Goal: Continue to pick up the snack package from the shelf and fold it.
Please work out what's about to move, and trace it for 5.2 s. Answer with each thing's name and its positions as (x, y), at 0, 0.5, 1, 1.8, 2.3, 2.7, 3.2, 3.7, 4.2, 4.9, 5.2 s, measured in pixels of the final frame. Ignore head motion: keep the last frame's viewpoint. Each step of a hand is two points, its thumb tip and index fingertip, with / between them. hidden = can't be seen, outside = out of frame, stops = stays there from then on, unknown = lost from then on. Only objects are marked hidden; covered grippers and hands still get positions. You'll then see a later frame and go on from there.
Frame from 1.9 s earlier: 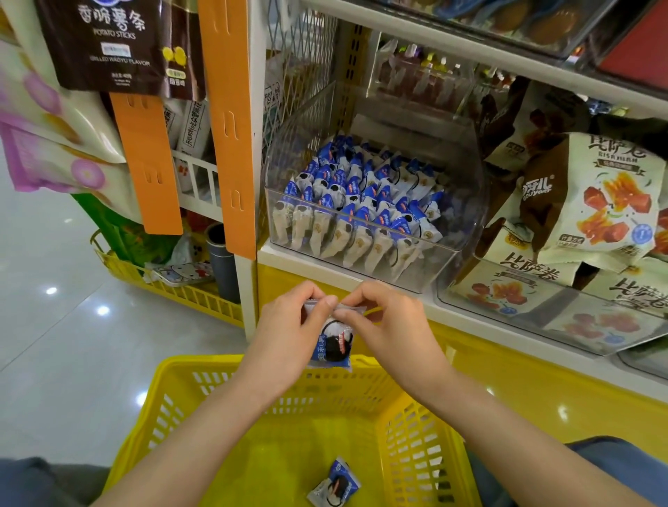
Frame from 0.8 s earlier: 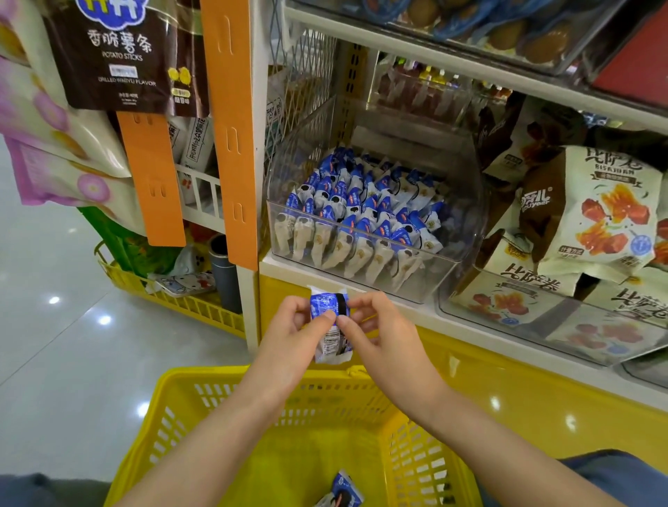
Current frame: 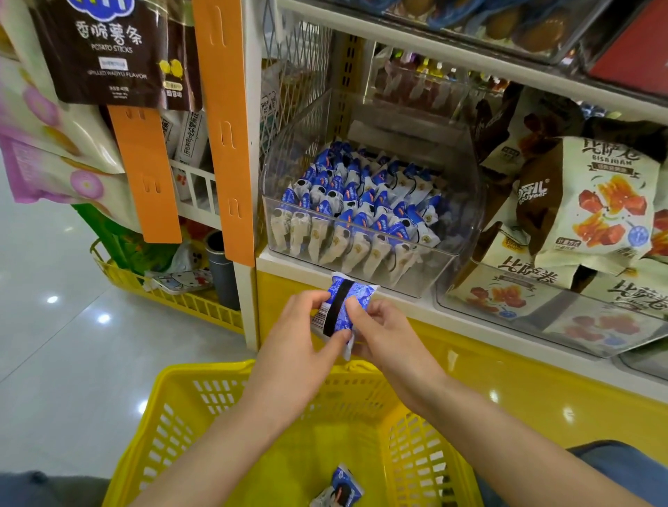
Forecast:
blue and white snack packet: (343, 310) (349, 310) (334, 317) (344, 310) (335, 286) (326, 293) (326, 311) (346, 312) (366, 241) (403, 188) hidden
left hand: (348, 325)/(336, 288) (329, 317)/(342, 291) (312, 298)/(321, 298) (320, 306)/(333, 301) (302, 266)/(330, 280) (303, 267)/(318, 277) (307, 271)/(315, 290) (336, 310)/(340, 284) (355, 231)/(363, 203) (329, 213)/(334, 228) (329, 210)/(335, 226)
right hand: (343, 299)/(338, 309) (337, 300)/(345, 301) (319, 317)/(327, 291) (340, 301)/(334, 291) (345, 289)/(344, 288) (342, 309)/(331, 297) (324, 349)/(324, 300) (342, 311)/(340, 297) (361, 249)/(374, 247) (396, 185)/(402, 188) (395, 182)/(398, 195)

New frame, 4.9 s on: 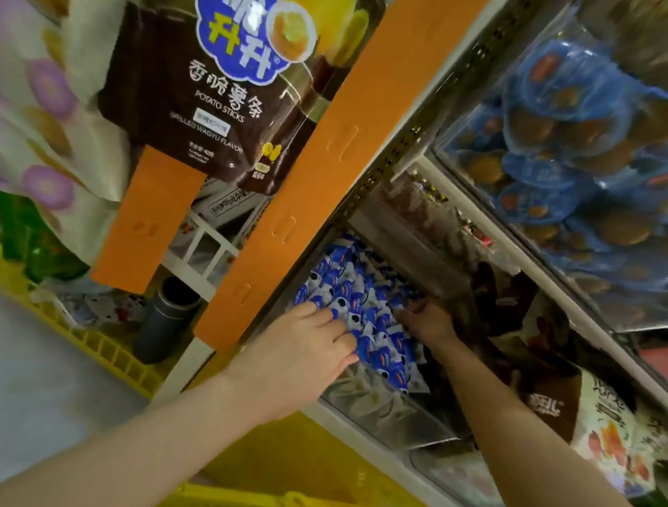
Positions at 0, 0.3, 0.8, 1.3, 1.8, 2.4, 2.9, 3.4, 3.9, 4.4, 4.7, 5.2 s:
blue and white snack packet: hidden hidden hidden hidden (438, 313) outside outside (314, 462) outside (338, 502) (324, 452) (329, 461)
left hand: (362, 358)/(351, 364) (363, 356)/(352, 362) (361, 360)/(358, 367) (358, 363)/(357, 369) (370, 350)/(372, 325) (363, 494)/(363, 483) (336, 453)/(331, 476) (303, 429)/(305, 431) (325, 447)/(321, 470) (316, 447)/(321, 465) (302, 422)/(323, 453) (307, 446)/(323, 440)
right hand: (396, 308)/(401, 314) (396, 305)/(393, 317) (421, 320)/(415, 312) (412, 336)/(416, 326) (446, 308)/(455, 289) (366, 465)/(369, 480) (346, 469)/(343, 473) (322, 492)/(313, 482) (337, 468)/(346, 460) (350, 463)/(349, 465) (341, 485)/(342, 481) (348, 462)/(328, 448)

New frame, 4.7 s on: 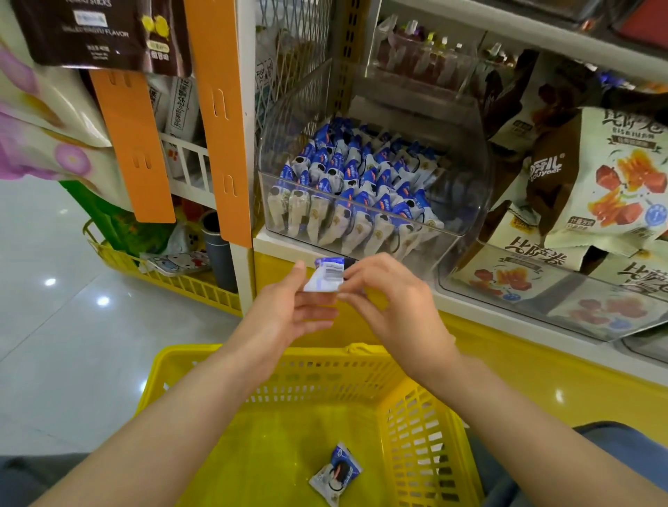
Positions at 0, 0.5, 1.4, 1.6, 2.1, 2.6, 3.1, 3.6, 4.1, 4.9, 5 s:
blue and white snack packet: (327, 276) (338, 286) (335, 301) (321, 296) (341, 284) (361, 252) (432, 144) hidden hidden hidden hidden
blue and white snack packet: hidden hidden hidden hidden hidden hidden hidden hidden hidden (355, 92) (348, 113)
left hand: (305, 262)/(333, 282) (316, 279)/(333, 274) (325, 275)/(334, 281) (300, 268)/(319, 286) (328, 270)/(347, 268) (349, 248)/(352, 228) (343, 178)/(338, 186) (331, 184)/(328, 199) (316, 183)/(314, 199) (315, 172)/(326, 161) (312, 165)/(317, 138)
right hand: (340, 291)/(342, 289) (349, 278)/(336, 277) (328, 293)/(337, 283) (316, 303)/(334, 274) (342, 276)/(340, 263) (369, 248)/(370, 234) (429, 130)/(442, 132) (412, 156)/(417, 167) (330, 110)/(341, 127) (378, 62)/(378, 66) (372, 80)/(365, 85)

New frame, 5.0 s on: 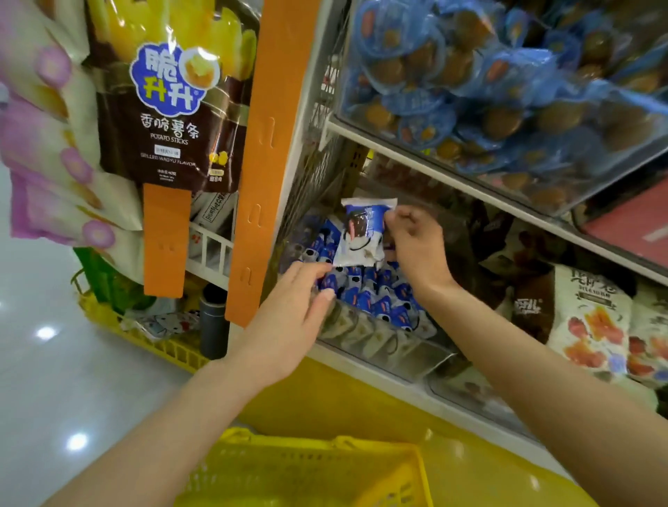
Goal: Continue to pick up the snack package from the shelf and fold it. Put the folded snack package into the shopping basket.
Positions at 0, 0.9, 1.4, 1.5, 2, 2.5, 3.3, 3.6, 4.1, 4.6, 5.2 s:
blue and white snack packet: (364, 232) (345, 409) (360, 426) (362, 426) (377, 481) outside outside outside stops
left hand: (334, 284)/(338, 257) (355, 386)/(345, 355) (357, 385)/(349, 362) (363, 405)/(357, 385) (367, 435)/(372, 431) outside outside outside (337, 470)/(344, 443) (340, 392)/(335, 382) (320, 291)/(321, 299)
right hand: (387, 211)/(382, 214) (349, 378)/(346, 379) (364, 385)/(358, 382) (370, 383)/(365, 384) (372, 422)/(371, 422) (379, 502)/outside (427, 485)/(424, 466) (430, 485)/(423, 466) (428, 489)/(423, 467) (404, 414)/(386, 386) (357, 220)/(355, 227)

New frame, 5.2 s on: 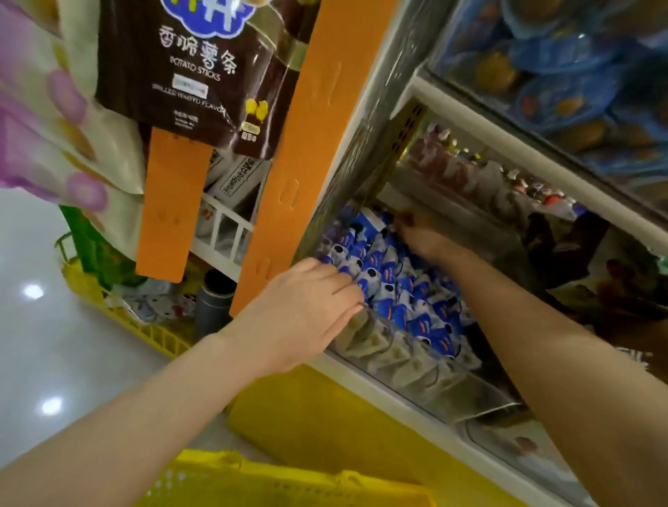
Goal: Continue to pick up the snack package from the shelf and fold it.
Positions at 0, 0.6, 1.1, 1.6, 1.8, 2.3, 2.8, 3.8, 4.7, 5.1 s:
blue and white snack packet: hidden (388, 208) (427, 247) (377, 458) (366, 473) (362, 468) (383, 434) (372, 438) (376, 443) (365, 446)
left hand: (358, 300)/(352, 308) (358, 302)/(353, 310) (383, 307)/(392, 278) (390, 437)/(387, 420) (368, 406)/(378, 453) (370, 401)/(370, 426) (384, 426)/(385, 408) (370, 416)/(371, 387) (365, 434)/(377, 386) (360, 427)/(363, 392)
right hand: (393, 218)/(388, 226) (400, 195)/(399, 206) (463, 222)/(455, 232) (388, 420)/(376, 408) (372, 427)/(364, 422) (379, 426)/(367, 441) (382, 432)/(381, 422) (390, 424)/(388, 420) (379, 432)/(397, 434) (360, 453)/(375, 424)

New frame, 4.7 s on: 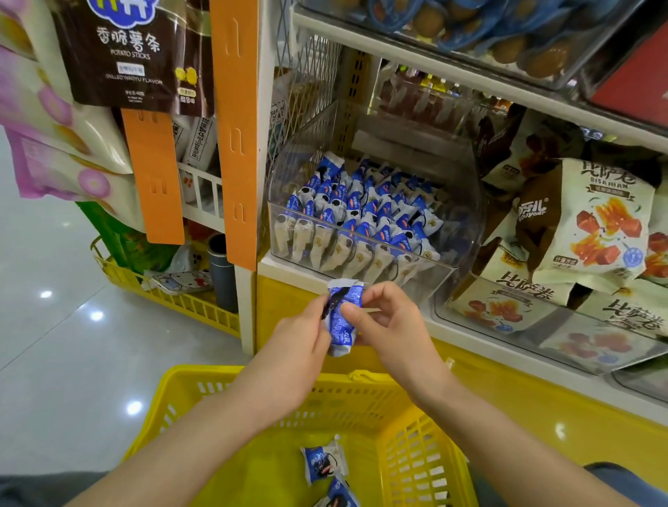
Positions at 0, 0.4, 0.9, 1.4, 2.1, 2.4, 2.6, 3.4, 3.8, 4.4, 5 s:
blue and white snack packet: (341, 316) (333, 319) (345, 312) (321, 285) (384, 148) (374, 137) (358, 145) (347, 155) (347, 155) hidden hidden
blue and white snack packet: hidden hidden hidden hidden hidden hidden hidden hidden hidden (349, 190) (325, 359)
left hand: (330, 309)/(339, 278) (324, 303)/(329, 284) (350, 306)/(348, 293) (300, 268)/(314, 267) (330, 199)/(333, 182) (324, 210)/(320, 231) (324, 212)/(324, 229) (324, 213)/(325, 226) (323, 213)/(324, 227) (319, 214)/(318, 194) (328, 310)/(331, 331)
right hand: (340, 305)/(354, 304) (325, 319)/(337, 301) (322, 326)/(347, 278) (338, 309)/(327, 284) (386, 149)/(383, 159) (372, 131)/(378, 134) (356, 145)/(363, 148) (371, 146)/(373, 156) (366, 153)/(368, 167) (369, 167)/(362, 171) (334, 320)/(332, 320)

